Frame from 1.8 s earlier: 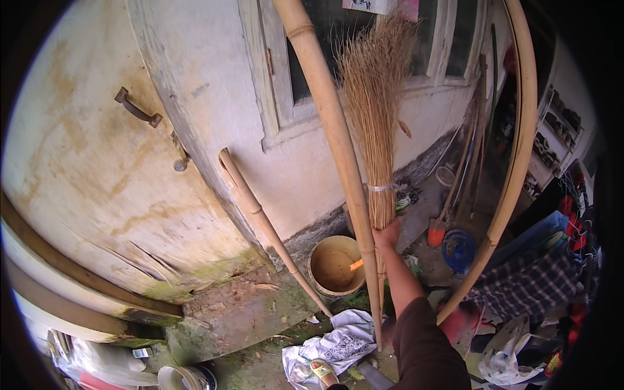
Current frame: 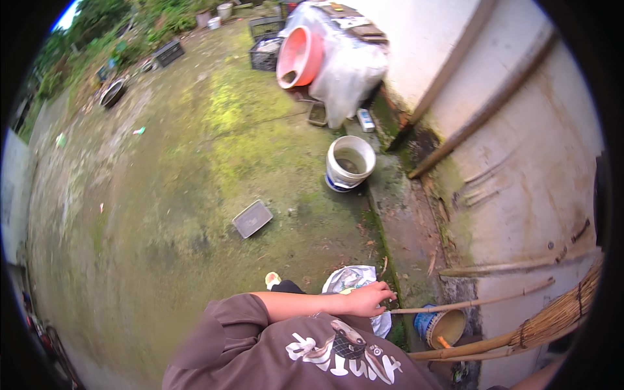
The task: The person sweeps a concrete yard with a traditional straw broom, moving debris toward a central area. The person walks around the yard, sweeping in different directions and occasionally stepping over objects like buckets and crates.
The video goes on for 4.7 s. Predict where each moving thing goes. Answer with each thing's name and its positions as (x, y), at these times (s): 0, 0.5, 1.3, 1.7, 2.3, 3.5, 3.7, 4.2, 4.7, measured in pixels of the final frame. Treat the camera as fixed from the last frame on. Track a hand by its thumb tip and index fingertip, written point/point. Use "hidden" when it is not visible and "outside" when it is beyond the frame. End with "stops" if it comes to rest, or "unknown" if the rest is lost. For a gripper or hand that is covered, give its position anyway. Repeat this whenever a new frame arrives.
straw broom with bamboo handle: hidden hidden (125, 146) (128, 208) (117, 187) (102, 125) (108, 126) (119, 143) (126, 95)
left hand: (382, 308)/(393, 297) (240, 240)/(224, 200) (111, 252)/(115, 255) (116, 257)/(116, 257) (82, 220)/(83, 219) (78, 145)/(77, 149) (84, 144)/(83, 147) (99, 147)/(98, 145) (101, 112)/(102, 112)

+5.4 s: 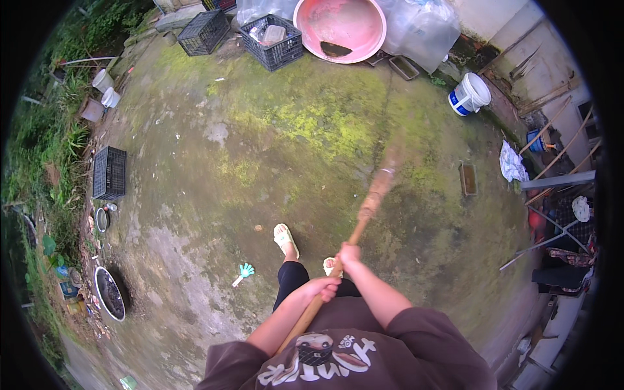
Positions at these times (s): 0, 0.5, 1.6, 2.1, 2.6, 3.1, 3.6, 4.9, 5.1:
straw broom with bamboo handle: (364, 219) (208, 187) (203, 126) (243, 90) (156, 132) (149, 103) (116, 118) (75, 121) (88, 102)
left hand: (337, 282)/(331, 284) (217, 266)/(217, 265) (215, 172)/(214, 168) (239, 136)/(241, 136) (145, 166)/(146, 167) (127, 140)/(127, 142) (101, 141)/(101, 141) (62, 140)/(62, 138) (70, 127)/(70, 127)
right hand: (342, 244)/(338, 250) (208, 227)/(211, 236) (204, 161)/(210, 166) (244, 122)/(245, 128) (158, 157)/(159, 163) (153, 128)/(153, 133) (115, 139)/(114, 143) (71, 139)/(72, 141) (84, 120)/(85, 123)

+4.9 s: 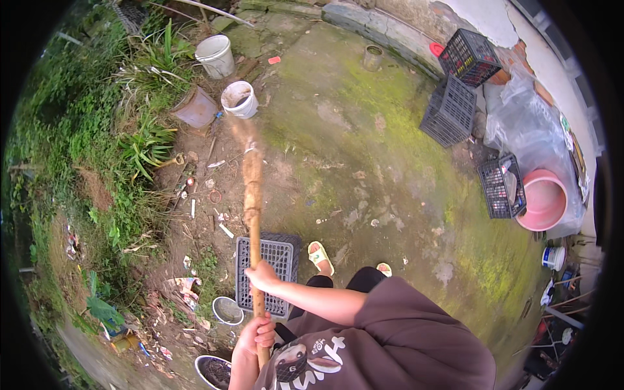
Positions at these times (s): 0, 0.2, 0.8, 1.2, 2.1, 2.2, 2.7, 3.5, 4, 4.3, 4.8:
straw broom with bamboo handle: (253, 222) (328, 204) (278, 130) (390, 128) (335, 118) (306, 120) (313, 111) (402, 231) (446, 219) (466, 224) (482, 280)
left hand: (266, 319)/(266, 315) (308, 300)/(306, 299) (275, 195)/(275, 193) (369, 183)/(362, 183) (331, 169)/(328, 171) (307, 175)/(305, 177) (339, 184)/(336, 189) (471, 279)/(469, 280) (516, 222)/(509, 225) (525, 213)/(520, 215) (529, 234)/(526, 238)
right hand: (247, 269)/(251, 275) (308, 246)/(308, 252) (267, 173)/(269, 178) (371, 160)/(370, 166) (325, 152)/(327, 158) (298, 158)/(301, 164) (315, 155)/(319, 160) (422, 258)/(420, 257) (467, 226)/(465, 227) (484, 225)/(483, 224) (496, 268)/(495, 265)

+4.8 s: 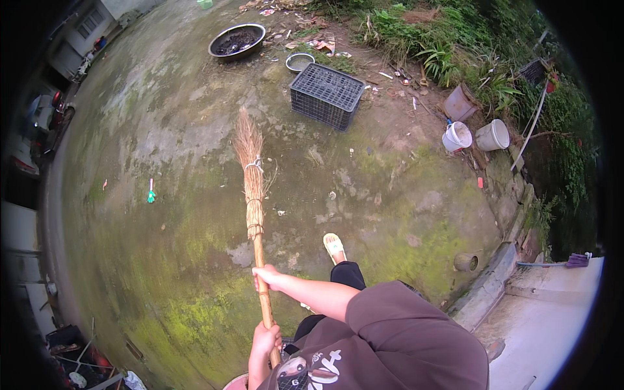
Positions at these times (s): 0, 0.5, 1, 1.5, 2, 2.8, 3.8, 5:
straw broom with bamboo handle: (256, 237) (283, 160) (378, 138) (374, 151) (334, 129) (364, 164) (299, 300) (347, 305)
upturned black plastic crate: (327, 96) (327, 96) (365, 60) (383, 60) (383, 60) (399, 61) (400, 90) (400, 90)
left hand: (279, 329)/(275, 325) (289, 233)/(286, 233) (360, 193)/(356, 195) (340, 221)/(333, 221) (327, 189)/(323, 189) (345, 222)/(342, 225) (341, 367)/(338, 368) outside
right hand: (252, 273)/(255, 275) (271, 192)/(274, 193) (362, 163)/(364, 166) (351, 178)/(353, 181) (317, 157)/(320, 159) (345, 193)/(347, 194) (310, 333)/(313, 333) (343, 326)/(346, 326)

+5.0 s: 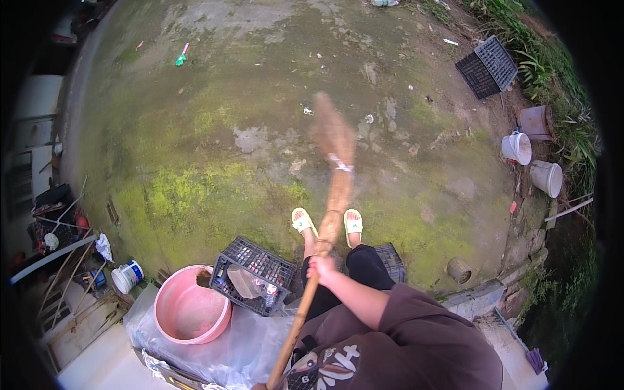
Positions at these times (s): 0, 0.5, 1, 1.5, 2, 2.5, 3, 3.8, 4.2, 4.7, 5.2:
straw broom with bamboo handle: (326, 239) (430, 226) (209, 239) (367, 142) (403, 120) (187, 169) (359, 90) (193, 97) (181, 114) (344, 27) (176, 59)
left hand: (277, 389)/(270, 389) (297, 307)/(291, 299) (251, 336)/(248, 332) (309, 236)/(307, 235) (306, 188)/(309, 183) (187, 216)/(202, 225) (331, 116)/(320, 133) (180, 138)/(187, 154) (170, 133)/(178, 147) (292, 35)/(276, 54) (150, 94)/(152, 110)
right hand: (310, 260)/(314, 262) (413, 224)/(414, 226) (211, 250)/(213, 253) (361, 160)/(360, 162) (388, 138)/(390, 139) (190, 188)/(193, 191) (350, 110)/(353, 112) (194, 115)/(196, 117) (184, 134)/(186, 137) (345, 54)/(345, 55) (178, 76)/(179, 75)

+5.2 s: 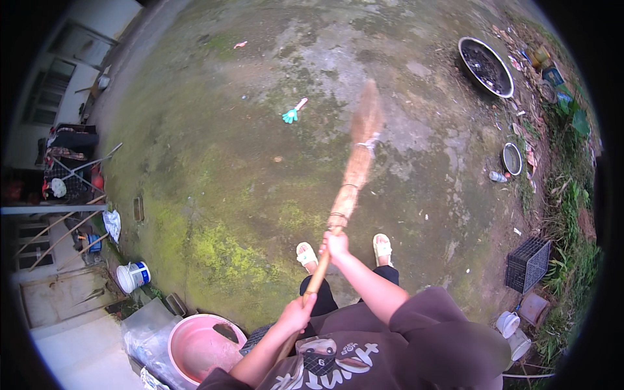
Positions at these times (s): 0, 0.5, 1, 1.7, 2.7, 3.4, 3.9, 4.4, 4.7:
straw broom with bamboo handle: (337, 223) (231, 244) (424, 236) (214, 254) (321, 150) (174, 177) (312, 131) (194, 127) (152, 155)
green hand-shaped clapper toy: (293, 112) (293, 112) (409, 30) hidden hidden hidden outside stops
left hand: (314, 296)/(309, 311) (229, 292)/(241, 308) (387, 261)/(369, 279) (224, 304)/(235, 316) (268, 188)/(257, 212) (161, 205)/(163, 218) (256, 143)/(238, 156) (160, 162)/(159, 175) (136, 177)/(139, 187)
right hand: (325, 233)/(328, 235) (230, 261)/(232, 262) (413, 246)/(414, 249) (218, 266)/(221, 265) (321, 170)/(322, 171) (175, 193)/(176, 196) (318, 151)/(317, 154) (193, 140)/(195, 140) (153, 168)/(157, 171)

